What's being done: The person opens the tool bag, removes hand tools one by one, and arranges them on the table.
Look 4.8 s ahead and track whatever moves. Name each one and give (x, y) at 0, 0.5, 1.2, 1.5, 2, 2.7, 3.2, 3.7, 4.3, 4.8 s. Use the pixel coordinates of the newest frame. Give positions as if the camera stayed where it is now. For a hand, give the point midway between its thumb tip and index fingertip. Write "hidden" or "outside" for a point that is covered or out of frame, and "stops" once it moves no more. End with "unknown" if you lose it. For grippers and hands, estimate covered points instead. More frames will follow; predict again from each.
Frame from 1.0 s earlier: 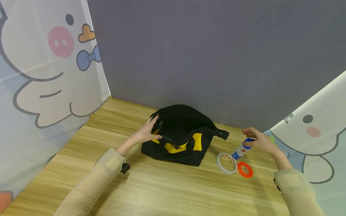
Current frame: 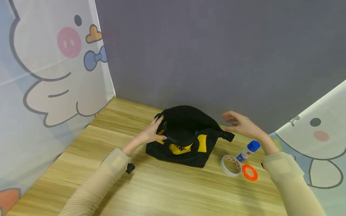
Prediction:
right hand: (224, 124) (200, 122) (176, 128) (170, 130) (168, 135) (168, 140) (165, 142) (170, 140) (180, 137) (177, 139)

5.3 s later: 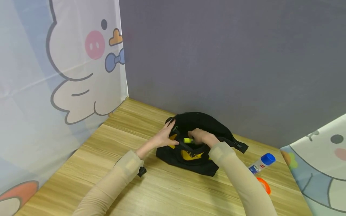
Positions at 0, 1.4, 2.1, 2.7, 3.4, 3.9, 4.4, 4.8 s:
yellow glue stick: (191, 141) (203, 126) (219, 130) (237, 141) (258, 159) (271, 173) (279, 180) (280, 179)
right hand: (193, 144) (203, 129) (219, 133) (235, 144) (259, 164) (271, 176) (281, 183) (281, 182)

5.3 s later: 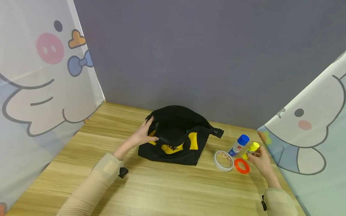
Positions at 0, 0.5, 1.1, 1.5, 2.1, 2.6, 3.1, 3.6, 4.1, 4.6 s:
yellow glue stick: (251, 151) (248, 151) (246, 152) (246, 152) (243, 151) stops
right hand: (253, 155) (250, 154) (250, 155) (250, 155) (257, 151) (262, 147) (247, 141) (226, 132) (197, 122) (168, 123)

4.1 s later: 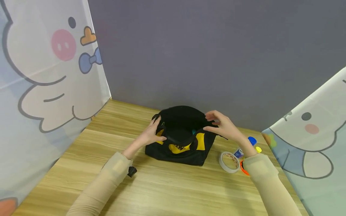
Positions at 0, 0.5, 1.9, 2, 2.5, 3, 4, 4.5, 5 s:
light green scissors: hidden hidden hidden hidden hidden (167, 126) (168, 129) (172, 129) (177, 125)
right hand: (206, 123) (177, 123) (162, 135) (163, 136) (166, 136) (168, 133) (167, 135) (170, 132) (176, 129)

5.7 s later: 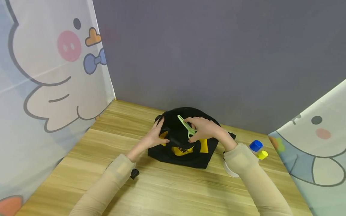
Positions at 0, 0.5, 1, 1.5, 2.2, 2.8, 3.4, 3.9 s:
light green scissors: (188, 127) (206, 137) (222, 155) (228, 171) (222, 178) (219, 178) stops
right hand: (186, 133) (203, 144) (221, 161) (227, 177) (219, 185) (216, 186) stops

